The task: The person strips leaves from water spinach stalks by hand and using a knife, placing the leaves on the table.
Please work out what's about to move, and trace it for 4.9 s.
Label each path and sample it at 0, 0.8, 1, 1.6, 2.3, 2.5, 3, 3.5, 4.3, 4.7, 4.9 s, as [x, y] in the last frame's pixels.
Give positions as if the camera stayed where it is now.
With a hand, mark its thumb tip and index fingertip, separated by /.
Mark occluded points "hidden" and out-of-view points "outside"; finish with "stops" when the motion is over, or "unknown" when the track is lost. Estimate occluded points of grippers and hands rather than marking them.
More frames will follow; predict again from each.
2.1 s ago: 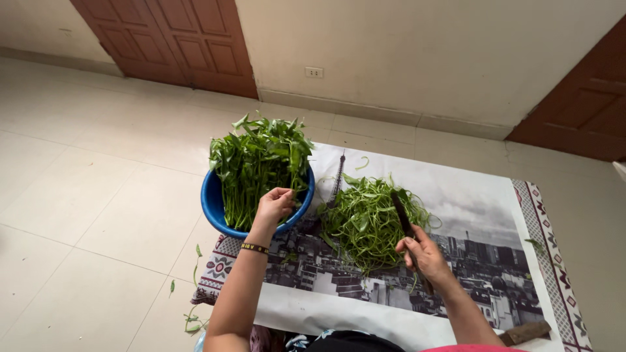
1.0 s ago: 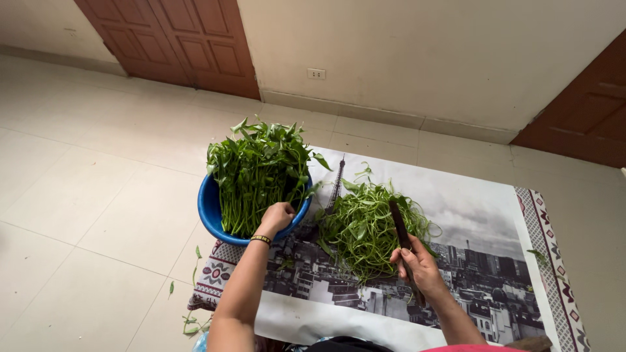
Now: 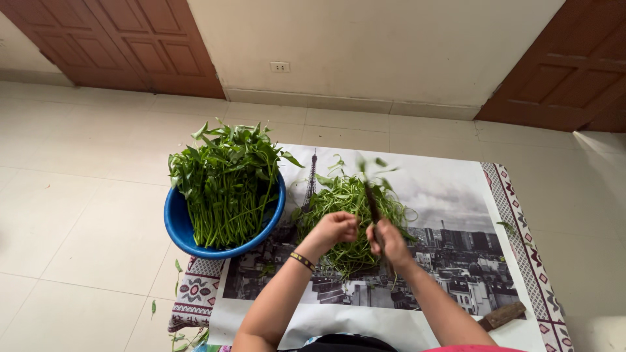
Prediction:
dark-bladed knife: [377, 225] [359, 236] [359, 237] [358, 225] [371, 217] [379, 224] [355, 239] [372, 227] [396, 205] [396, 212] [386, 213]
leafy water spinach stalk: [366, 192] [354, 196] [358, 197] [357, 208] [364, 209] [355, 204] [357, 203] [361, 213] [376, 209] [383, 208] [375, 209]
left hand: [354, 221]/[357, 222] [351, 213]/[356, 216] [348, 222]/[354, 220] [354, 234]/[357, 219] [352, 244]/[363, 213] [348, 224]/[350, 217] [347, 225]/[349, 220] [357, 239]/[361, 215] [343, 220]/[342, 207] [365, 236]/[368, 234] [372, 238]/[373, 241]
right hand: [384, 217]/[371, 217] [361, 246]/[358, 219] [360, 247]/[356, 220] [362, 234]/[358, 211] [371, 213]/[364, 214] [384, 215]/[372, 211] [361, 252]/[356, 223] [368, 231]/[366, 209] [393, 216]/[397, 198] [386, 218]/[388, 201] [375, 220]/[376, 201]

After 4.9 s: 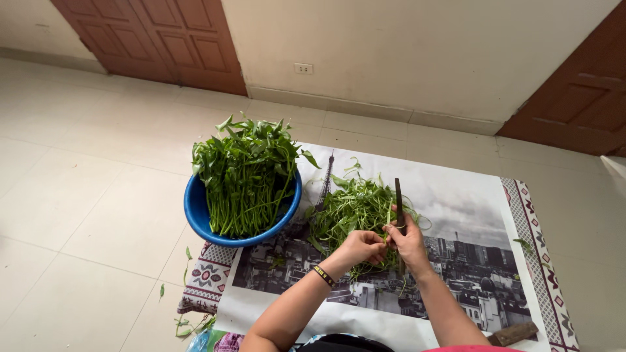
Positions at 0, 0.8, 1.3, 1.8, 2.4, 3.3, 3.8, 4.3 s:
dark-bladed knife: [400, 220] [383, 234] [395, 234] [387, 234] [390, 235] [376, 236] [390, 227] [379, 232]
leafy water spinach stalk: [389, 215] [377, 200] [389, 220] [382, 219] [367, 204] [374, 209] [383, 214] [372, 215]
left hand: [384, 244]/[385, 247] [379, 217]/[382, 217] [381, 250]/[389, 217] [374, 242]/[381, 220] [364, 222]/[370, 215] [369, 223]/[374, 219] [373, 245]/[382, 213] [371, 232]/[375, 224]
right hand: [389, 226]/[391, 207] [386, 246]/[387, 218] [395, 234]/[393, 214] [386, 236]/[386, 214] [396, 228]/[380, 225] [379, 248]/[380, 220] [389, 232]/[388, 209] [377, 239]/[378, 214]

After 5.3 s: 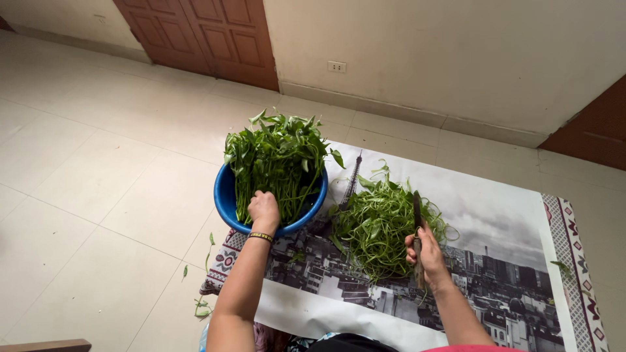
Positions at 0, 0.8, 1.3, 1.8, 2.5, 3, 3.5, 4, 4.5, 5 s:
dark-bladed knife: [418, 238] [389, 241] [390, 245] [392, 245] [406, 236] [410, 238] [391, 245] [395, 241] [393, 244] [411, 228]
leafy water spinach stalk: [268, 176] [378, 193] [396, 202] [402, 213] [398, 224] [388, 204] [390, 210] [392, 219] [388, 213] [391, 210]
left hand: [267, 199]/[268, 199] [365, 213]/[369, 210] [384, 218]/[386, 219] [386, 237]/[389, 234] [384, 255]/[393, 227] [386, 234]/[391, 223] [386, 231]/[388, 229] [386, 252]/[388, 224] [386, 241]/[388, 230] [384, 247]/[388, 207]
right hand: [422, 232]/[421, 216] [390, 251]/[389, 223] [393, 258]/[392, 229] [395, 257]/[395, 227] [403, 237]/[402, 218] [417, 235]/[406, 228] [390, 253]/[394, 225] [396, 247]/[396, 225] [392, 252]/[394, 225] [403, 230]/[406, 209]

